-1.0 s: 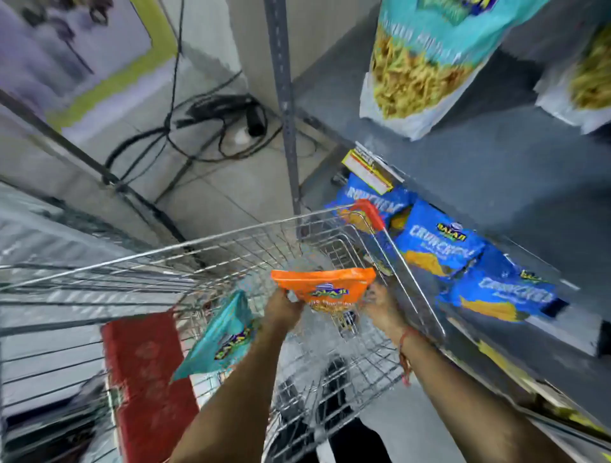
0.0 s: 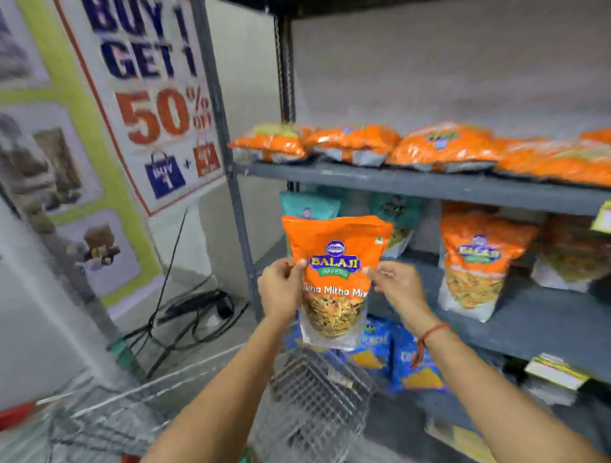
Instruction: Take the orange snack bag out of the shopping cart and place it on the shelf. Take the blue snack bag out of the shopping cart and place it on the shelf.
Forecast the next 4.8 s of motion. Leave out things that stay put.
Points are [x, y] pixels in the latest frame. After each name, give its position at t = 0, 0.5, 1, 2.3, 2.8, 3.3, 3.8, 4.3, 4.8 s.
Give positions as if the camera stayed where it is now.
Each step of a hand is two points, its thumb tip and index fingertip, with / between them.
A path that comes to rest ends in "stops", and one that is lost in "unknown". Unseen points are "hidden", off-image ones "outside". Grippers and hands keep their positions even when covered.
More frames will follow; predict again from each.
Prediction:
orange Balaji Tikha Mitha Mix snack bag: [335, 281] [432, 216] [526, 299] outside hidden hidden hidden hidden hidden
teal-blue Balaji Khatta Mitha Mix snack bag: [235, 462] [235, 462] [235, 462] [235, 462] [235, 462] [229, 453] outside [240, 388] [303, 257]
left hand: [303, 259]/[306, 271] [405, 175]/[402, 181] [516, 260]/[513, 269] [552, 259]/[552, 253] [327, 259]/[325, 254] outside outside [215, 382]/[212, 401] [273, 231]/[270, 239]
right hand: [362, 269]/[364, 277] [502, 186]/[496, 197] [605, 276]/outside outside [370, 265]/[368, 261] [260, 404]/[257, 396] [240, 432]/[241, 431] [263, 368]/[265, 372] [332, 249]/[333, 252]

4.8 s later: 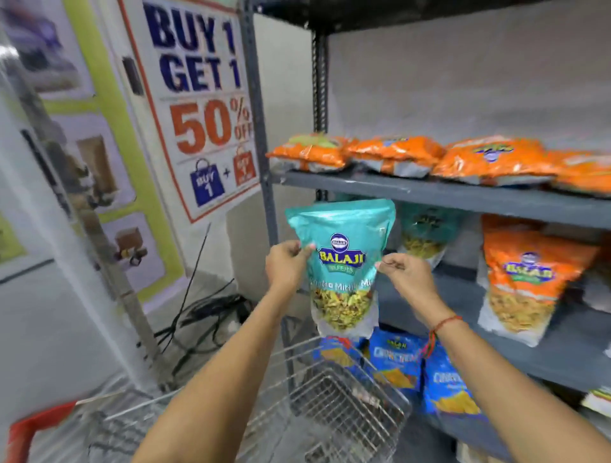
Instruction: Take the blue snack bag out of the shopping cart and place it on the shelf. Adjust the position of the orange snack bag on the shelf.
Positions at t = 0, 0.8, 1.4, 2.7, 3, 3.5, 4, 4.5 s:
teal-blue Balaji Khatta Mitha Mix snack bag: [341, 270] [415, 264] [429, 260] [424, 260] stops
left hand: [315, 243]/[310, 251] [391, 242]/[377, 256] [414, 243]/[405, 256] [417, 296]/[386, 269] [464, 290]/[440, 259] outside/[595, 318] outside outside
right hand: [375, 264]/[377, 267] [446, 265]/[445, 268] [453, 267]/[454, 269] [431, 303]/[458, 277] [485, 294]/[519, 269] outside outside outside

